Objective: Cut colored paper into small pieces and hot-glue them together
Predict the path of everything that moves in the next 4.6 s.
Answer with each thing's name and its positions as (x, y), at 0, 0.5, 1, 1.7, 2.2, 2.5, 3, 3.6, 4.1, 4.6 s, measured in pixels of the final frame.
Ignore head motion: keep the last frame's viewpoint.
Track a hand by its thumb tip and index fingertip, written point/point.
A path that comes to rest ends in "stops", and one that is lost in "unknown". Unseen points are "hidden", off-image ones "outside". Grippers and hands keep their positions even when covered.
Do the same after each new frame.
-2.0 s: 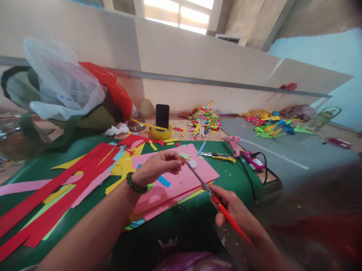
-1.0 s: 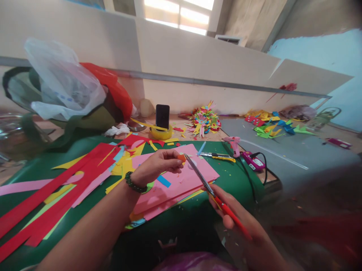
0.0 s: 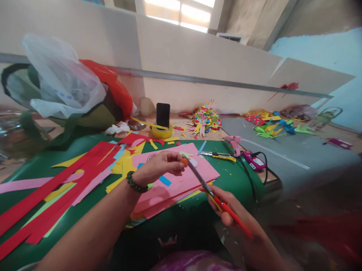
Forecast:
scissors with red and yellow handles: (214, 196) (215, 197) (216, 198) (214, 198) (216, 200) (217, 200) (219, 194) (228, 181) (221, 175) (219, 200)
small orange paper piece: (184, 161) (184, 160) (184, 159) (183, 159) (183, 159) (184, 159) (182, 161) (192, 174) (192, 170) (189, 168)
left hand: (191, 166)/(186, 167) (190, 164)/(184, 165) (189, 163)/(182, 164) (188, 162)/(180, 163) (188, 163)/(180, 163) (188, 161)/(180, 162) (187, 164)/(181, 162) (197, 178)/(192, 180) (195, 174)/(191, 178) (193, 172)/(190, 173)
right hand: (229, 222)/(198, 194) (232, 224)/(198, 193) (233, 223)/(199, 194) (223, 230)/(200, 195) (227, 224)/(200, 194) (226, 224)/(201, 195) (230, 218)/(206, 192) (209, 185)/(214, 168) (213, 190)/(208, 164) (235, 228)/(214, 207)

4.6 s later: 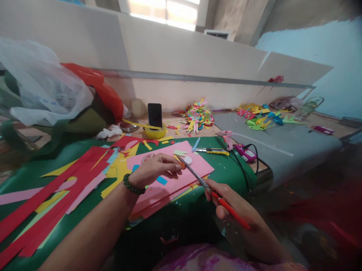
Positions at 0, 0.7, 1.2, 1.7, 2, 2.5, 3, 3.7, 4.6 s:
scissors with red and yellow handles: (212, 193) (210, 195) (224, 171) (217, 162) (225, 163) (202, 151) (206, 152) stops
small orange paper piece: (182, 166) (182, 168) (180, 164) (168, 160) (165, 159) (165, 159) hidden hidden hidden
light green paper strip: hidden hidden hidden hidden hidden (155, 171) (155, 171) hidden (148, 168)
left hand: (185, 168)/(184, 170) (184, 171)/(184, 172) (184, 166)/(182, 171) (168, 155)/(170, 157) (158, 153)/(163, 149) (145, 143)/(147, 144) (139, 142)/(144, 141) (126, 132)/(128, 131) (150, 143)/(150, 145)
right hand: (225, 216)/(209, 200) (231, 211)/(200, 195) (224, 173)/(212, 165) (211, 161)/(215, 156) (219, 163)/(222, 156) (199, 153)/(197, 148) unknown

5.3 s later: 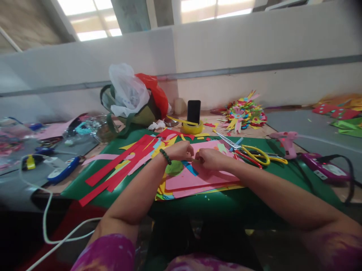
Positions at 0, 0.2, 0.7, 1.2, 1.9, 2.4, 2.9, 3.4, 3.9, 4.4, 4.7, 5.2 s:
light green paper strip: hidden hidden hidden (194, 135) (198, 143) (196, 144) (194, 141) (195, 133) (163, 111) (160, 139) (157, 139) (151, 140)
left hand: (191, 159)/(192, 159) (192, 155)/(192, 158) (199, 147)/(197, 153) (189, 136)/(186, 143) (204, 146)/(196, 152) (201, 149)/(195, 154) (185, 147)/(185, 146) (190, 139)/(190, 143) (164, 118)/(167, 122) (165, 148)/(156, 150) (156, 169)/(155, 166) (153, 148)/(149, 152)
right hand: (200, 163)/(196, 163) (200, 156)/(199, 159) (199, 147)/(201, 150) (202, 133)/(204, 135) (197, 141)/(201, 143) (197, 141)/(200, 142) (204, 138)/(205, 137) (200, 134)/(199, 136) (204, 141)/(203, 145) (205, 143)/(204, 147) (202, 146)/(202, 149) (201, 147)/(201, 149)

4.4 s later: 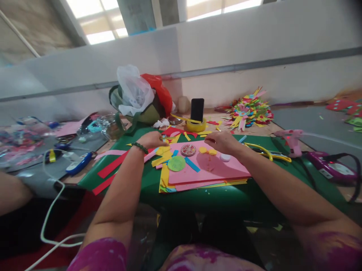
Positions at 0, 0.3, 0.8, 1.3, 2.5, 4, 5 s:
light green paper strip: (165, 137) (161, 137) (155, 138) (172, 122) (165, 121) (170, 121) (178, 130)
blue paper strip with yellow sliver: hidden hidden (157, 144) (173, 131) (169, 129) (174, 131) (197, 161)
left hand: (168, 146)/(161, 147) (161, 165)/(160, 163) (157, 145)/(153, 149) (173, 133)/(171, 134) (170, 132)/(168, 131) (175, 132)/(171, 134) (178, 124)/(187, 140)
right hand: (207, 140)/(206, 145) (205, 144)/(204, 147) (204, 145)/(203, 147) (204, 142)/(205, 144) (212, 144)/(212, 143) (213, 126)/(214, 130) (201, 151)/(202, 146)

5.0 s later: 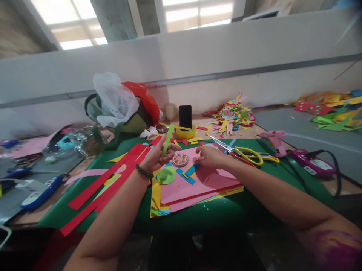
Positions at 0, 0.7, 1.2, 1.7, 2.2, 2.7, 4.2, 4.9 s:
light green paper strip: (168, 140) (169, 152) (169, 158) stops
long red paper strip: (105, 178) (105, 178) (105, 178) (105, 178) (130, 154) (140, 148) (201, 191) (197, 203)
left hand: (168, 133)/(179, 150) (165, 150)/(167, 158) (173, 161)/(163, 163) (132, 154)/(125, 153) (136, 150)/(130, 155) (134, 145)/(134, 143) (192, 184)/(184, 161) (183, 194)/(187, 189)
right hand: (194, 160)/(195, 155) (195, 148)/(193, 147) (194, 161)/(194, 158) (197, 161)/(196, 160) (196, 162)/(196, 160) (192, 157)/(191, 153) (226, 169)/(223, 162) (221, 180)/(218, 170)

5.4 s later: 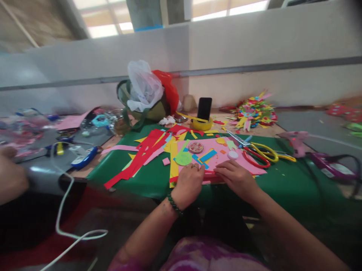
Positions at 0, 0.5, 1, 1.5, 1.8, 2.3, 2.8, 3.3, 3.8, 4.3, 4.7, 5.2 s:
long red paper strip: (210, 176) (209, 175) (207, 172) (207, 171) (214, 171) (211, 171) (207, 174) (207, 177) (207, 181) stops
left hand: (198, 174)/(203, 171) (192, 174)/(198, 174) (187, 174)/(192, 175) (191, 176)/(191, 171) (205, 172)/(207, 172) (197, 171)/(197, 176) (190, 169)/(188, 176) (189, 169)/(187, 176) (188, 170)/(186, 176) (187, 170)/(186, 176) (187, 170)/(186, 176) (187, 173)/(184, 178)
right hand: (217, 171)/(211, 173) (231, 172)/(223, 173) (227, 170)/(222, 172) (227, 167)/(228, 173) (228, 168)/(227, 172) (227, 167)/(229, 173) (228, 167)/(230, 171) (229, 166)/(232, 171) (229, 167)/(233, 172) (230, 168)/(232, 171) (229, 166)/(233, 171) (229, 166)/(235, 167)

